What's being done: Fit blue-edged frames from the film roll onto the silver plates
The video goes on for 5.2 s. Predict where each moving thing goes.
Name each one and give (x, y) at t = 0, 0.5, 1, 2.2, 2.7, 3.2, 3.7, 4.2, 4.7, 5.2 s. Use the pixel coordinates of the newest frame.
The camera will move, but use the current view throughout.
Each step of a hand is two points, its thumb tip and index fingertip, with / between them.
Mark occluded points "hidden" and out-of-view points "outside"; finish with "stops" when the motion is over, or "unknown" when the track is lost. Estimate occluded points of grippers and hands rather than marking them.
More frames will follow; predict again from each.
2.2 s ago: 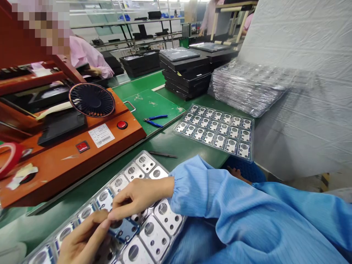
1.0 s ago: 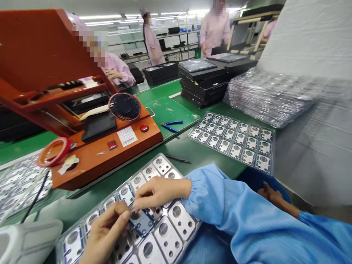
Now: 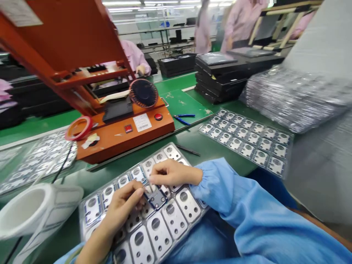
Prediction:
silver plate with holes: (155, 197) (146, 191) (140, 183) (148, 165) (150, 167) (150, 170) stops
blue-edged frame: (155, 197) (147, 191) (141, 183) (149, 165) (150, 167) (151, 171) (151, 168) (151, 169) (150, 171) (149, 171)
left hand: (144, 188)/(142, 199) (132, 185)/(130, 198) (124, 181)/(122, 193) (149, 164)/(144, 165) (157, 171)/(155, 162) (158, 173)/(159, 164) (158, 173)/(160, 163) (158, 172)/(157, 170) stops
right hand: (148, 184)/(157, 184) (146, 185)/(155, 188) (155, 188)/(153, 187) (242, 218)/(239, 222) (256, 216)/(251, 215) (256, 214)/(251, 213) (249, 220)/(246, 225) (224, 214)/(223, 214) (234, 214)/(235, 209) (231, 213)/(232, 210)

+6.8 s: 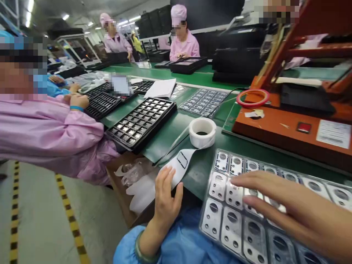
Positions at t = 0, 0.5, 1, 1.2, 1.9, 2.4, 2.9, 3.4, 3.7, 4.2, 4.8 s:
blue-edged frame: (182, 160) (182, 160) (182, 160) (182, 160) (182, 160) (185, 160) (186, 162) (179, 166) (183, 165) (182, 162) (302, 161)
left hand: (179, 184)/(176, 170) (182, 169)/(171, 155) (182, 166)/(179, 157) (180, 166)/(178, 157) (176, 160)/(178, 156) (181, 158)/(180, 158) (180, 165)/(181, 163) (170, 170)/(169, 167) (173, 168)/(171, 166) (169, 167)/(167, 158) (270, 170)/(263, 163)
right hand: (251, 202)/(235, 181) (186, 166)/(184, 156) (188, 167)/(184, 162) (187, 166)/(184, 163) (193, 163)/(185, 156) (196, 159)/(191, 156) (195, 161)/(192, 161) (198, 158)/(189, 152) (193, 166)/(193, 165) (196, 161)/(196, 166) (310, 170)/(310, 177)

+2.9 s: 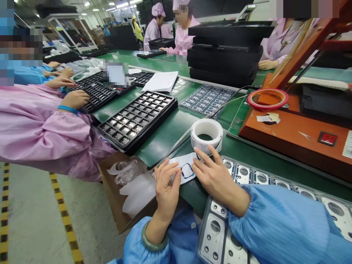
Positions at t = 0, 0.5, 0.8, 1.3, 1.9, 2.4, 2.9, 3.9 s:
blue-edged frame: (186, 171) (179, 178) (183, 180) (183, 178) (346, 193) outside outside outside
left hand: (179, 172)/(181, 171) (168, 181)/(166, 178) (171, 180)/(168, 176) (167, 178)/(164, 168) (294, 195)/(281, 181) (345, 209)/(325, 210) outside/(336, 204) (337, 215)/(336, 219)
right hand: (197, 169)/(193, 168) (202, 168)/(191, 161) (196, 180)/(195, 178) (200, 177)/(201, 183) outside/(349, 210) outside outside outside

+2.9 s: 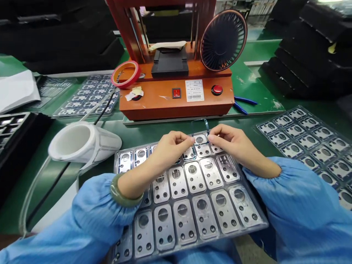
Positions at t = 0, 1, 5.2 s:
blue-edged frame: (200, 133) (200, 143) (113, 191)
silver plate with holes: (202, 145) (202, 145) (119, 183)
left hand: (196, 138)/(191, 145) (198, 150)/(198, 153) (113, 203)/(110, 203)
right hand: (207, 137)/(210, 140) (209, 146)/(212, 152) unknown

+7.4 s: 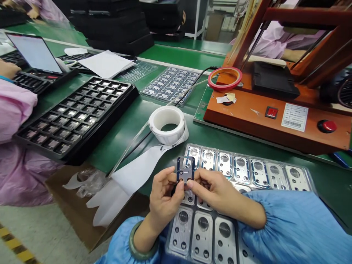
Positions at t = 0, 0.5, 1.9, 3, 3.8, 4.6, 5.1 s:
blue-edged frame: (186, 169) (186, 170) (185, 177) (182, 187) (181, 188) (167, 183) (167, 181)
silver plate with holes: (186, 171) (186, 171) (185, 178) (182, 190) (181, 191) (167, 184) (167, 181)
black tweezers: hidden hidden hidden hidden (329, 207) (329, 207) (290, 193)
left hand: (182, 183)/(175, 168) (181, 182)/(177, 167) (176, 179)/(178, 176) (175, 181)/(182, 181) (175, 181)/(179, 181) (161, 177)/(166, 173) (169, 177)/(169, 167)
right hand: (188, 183)/(197, 191) (193, 172)/(194, 180) (189, 180)/(194, 188) (189, 185)/(189, 189) (189, 184)/(189, 187) (332, 198)/(326, 196) unknown

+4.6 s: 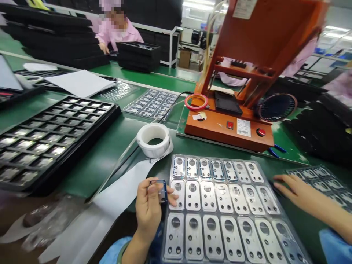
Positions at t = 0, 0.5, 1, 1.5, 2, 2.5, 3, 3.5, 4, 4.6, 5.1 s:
blue-edged frame: (159, 191) (160, 189) (159, 186) (158, 184) (159, 184) (147, 188) (146, 190) (146, 189) (148, 187) (149, 183) (154, 179)
silver plate with holes: (160, 192) (160, 190) (159, 187) (158, 185) (159, 184) (147, 188) (146, 190) (146, 189) (148, 187) (149, 183) (154, 179)
black tweezers: (277, 188) (252, 181) (219, 172) (176, 160) (174, 161) (176, 178) (170, 184) (170, 180) (169, 181) (161, 197) (159, 215)
left hand: (155, 186)/(157, 182) (161, 186)/(160, 177) (164, 184)/(161, 177) (161, 182)/(160, 174) (162, 181)/(162, 174) (150, 190)/(134, 177) (148, 191)/(141, 181) (150, 190)/(136, 178) (154, 189)/(136, 176) (153, 185)/(142, 172) (158, 181)/(153, 167)

